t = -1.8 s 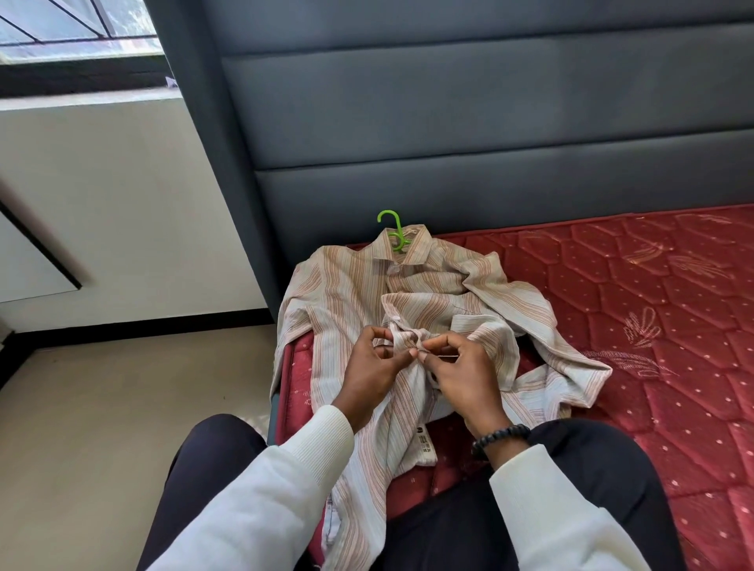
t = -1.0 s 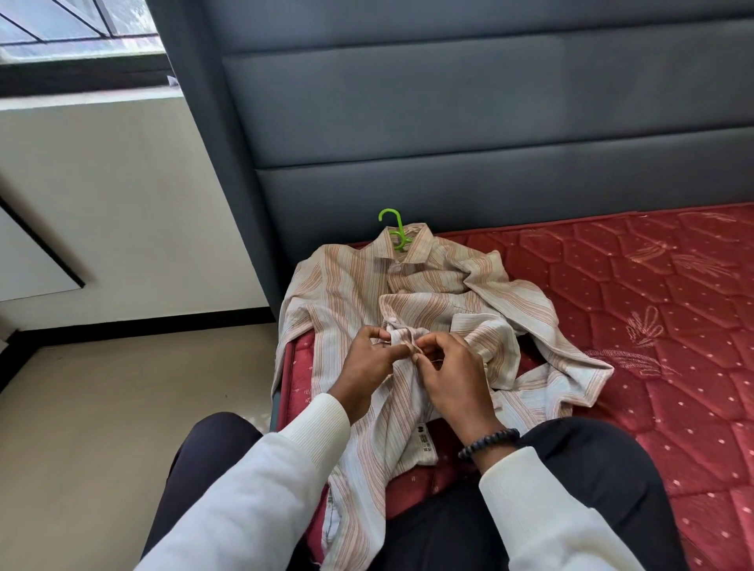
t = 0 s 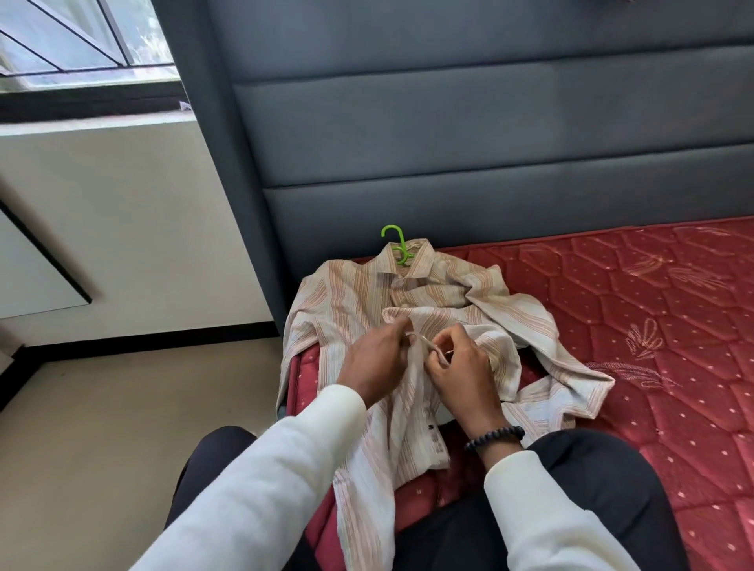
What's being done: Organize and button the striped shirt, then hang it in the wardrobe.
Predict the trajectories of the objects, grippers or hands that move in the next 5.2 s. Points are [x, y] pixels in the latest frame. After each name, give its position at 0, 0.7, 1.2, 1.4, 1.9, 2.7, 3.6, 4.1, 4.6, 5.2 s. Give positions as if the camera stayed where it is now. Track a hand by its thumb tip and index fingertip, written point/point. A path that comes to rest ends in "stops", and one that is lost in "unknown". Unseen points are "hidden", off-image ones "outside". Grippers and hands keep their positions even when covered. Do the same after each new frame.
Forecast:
striped shirt on green hanger: [419, 336] [422, 341] [421, 344] [420, 344] [421, 347] [418, 343] [415, 344] [415, 346] [402, 344] [402, 345]
left hand: [410, 330]/[409, 334] [400, 398]/[394, 397] [413, 396]/[404, 389] [413, 394]/[399, 385] [406, 379]/[392, 371] [395, 374]/[411, 363] [411, 369]/[407, 385] [397, 385]/[399, 368] [359, 304]/[361, 307] [386, 260]/[389, 254]
right hand: [431, 355]/[436, 348] [440, 368]/[439, 363] [416, 362]/[419, 378] [409, 379]/[412, 378] [410, 376]/[414, 375] [409, 380]/[405, 373] [417, 370]/[425, 373] [399, 394]/[402, 393] [418, 290]/[417, 288] [426, 272]/[440, 271]

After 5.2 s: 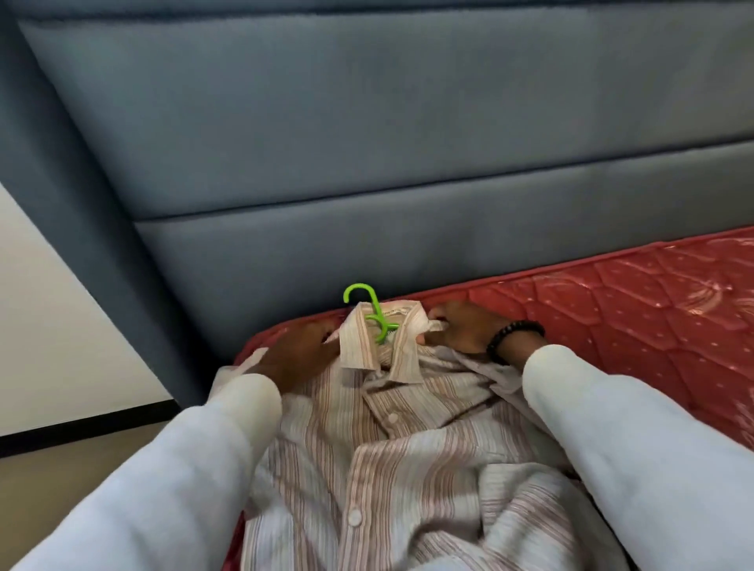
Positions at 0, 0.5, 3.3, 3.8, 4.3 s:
striped shirt on green hanger: [395, 471] [448, 389] hidden hidden hidden
left hand: [356, 326]/[359, 311] [183, 105]/[181, 183] unknown
right hand: [418, 336]/[441, 334] outside unknown

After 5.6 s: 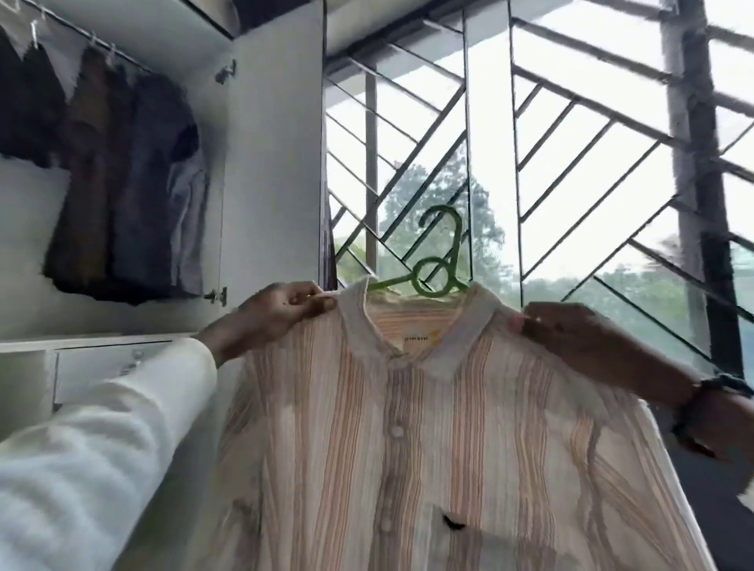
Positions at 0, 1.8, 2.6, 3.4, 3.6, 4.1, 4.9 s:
striped shirt on green hanger: [436, 453] [224, 119] [173, 129] [157, 138] [154, 136] [154, 143] [186, 132]
navy short-sleeved shirt: [147, 188] [154, 113] [124, 139] [105, 130] [105, 131] [114, 132] [148, 125]
left hand: [338, 304]/[325, 323] [201, 111]/[198, 106] [143, 109]/[141, 100] [122, 109]/[119, 102] [124, 112]/[122, 105] [137, 114]/[136, 108] [156, 149]/[150, 132]
right hand: [510, 327]/[518, 350] [244, 95]/[243, 97] [182, 79]/[186, 80] [178, 73]/[183, 71] [171, 72]/[177, 71] [166, 92]/[170, 88] [160, 153]/[168, 138]

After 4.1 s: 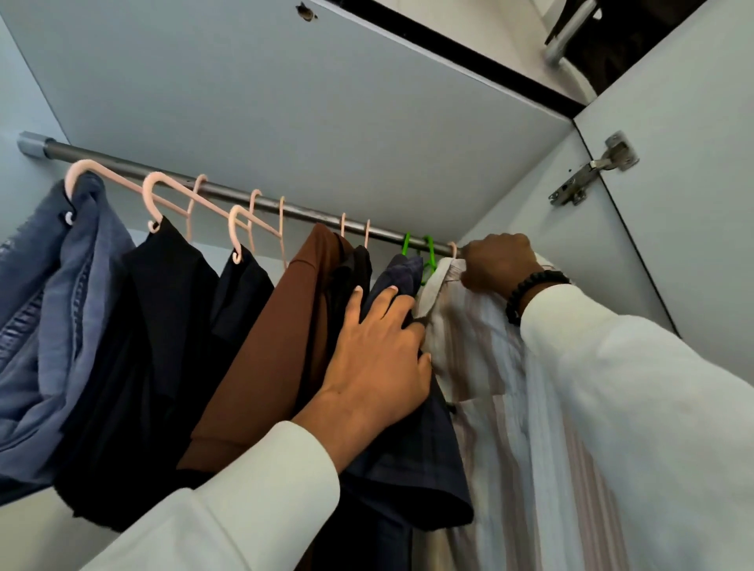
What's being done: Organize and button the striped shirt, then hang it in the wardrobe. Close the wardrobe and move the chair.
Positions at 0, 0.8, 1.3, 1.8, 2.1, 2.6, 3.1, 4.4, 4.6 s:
left hand: [436, 344]/[428, 324] outside/[558, 457] unknown
right hand: [467, 266]/[470, 256] outside/[612, 447] unknown

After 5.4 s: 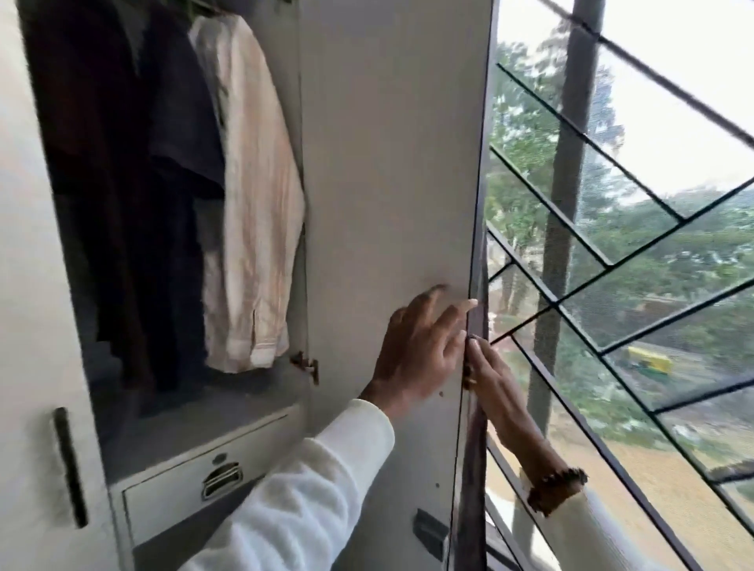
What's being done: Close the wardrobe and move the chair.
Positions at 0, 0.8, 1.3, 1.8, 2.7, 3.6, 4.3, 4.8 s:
right wardrobe door: [395, 259] [161, 250] [156, 281] [180, 300] hidden hidden hidden hidden
left hand: [459, 332]/[468, 300] [100, 398]/[92, 327] [88, 373]/[65, 321] [92, 416]/[82, 367] unknown
right hand: [467, 340]/[449, 344] [114, 436]/[139, 356] [101, 431]/[114, 361] [97, 429]/[125, 366] unknown

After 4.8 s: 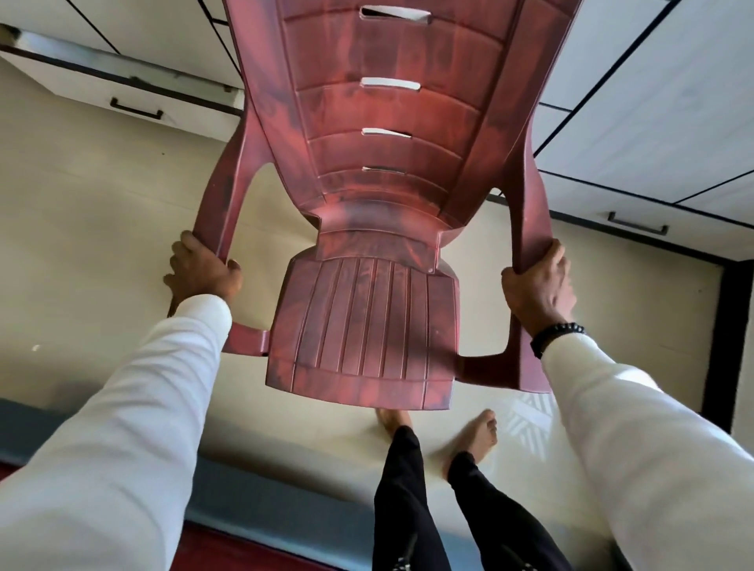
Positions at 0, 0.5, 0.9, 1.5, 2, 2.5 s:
maroon plastic armchair: [377, 233] [380, 245] [477, 258] outside outside outside
left hand: [228, 266]/[186, 243] [229, 255]/[193, 213] [288, 255]/[252, 203] [584, 283]/[584, 224] outside outside
right hand: [516, 274]/[552, 247] [522, 282]/[537, 217] [616, 321]/[648, 254] outside outside outside

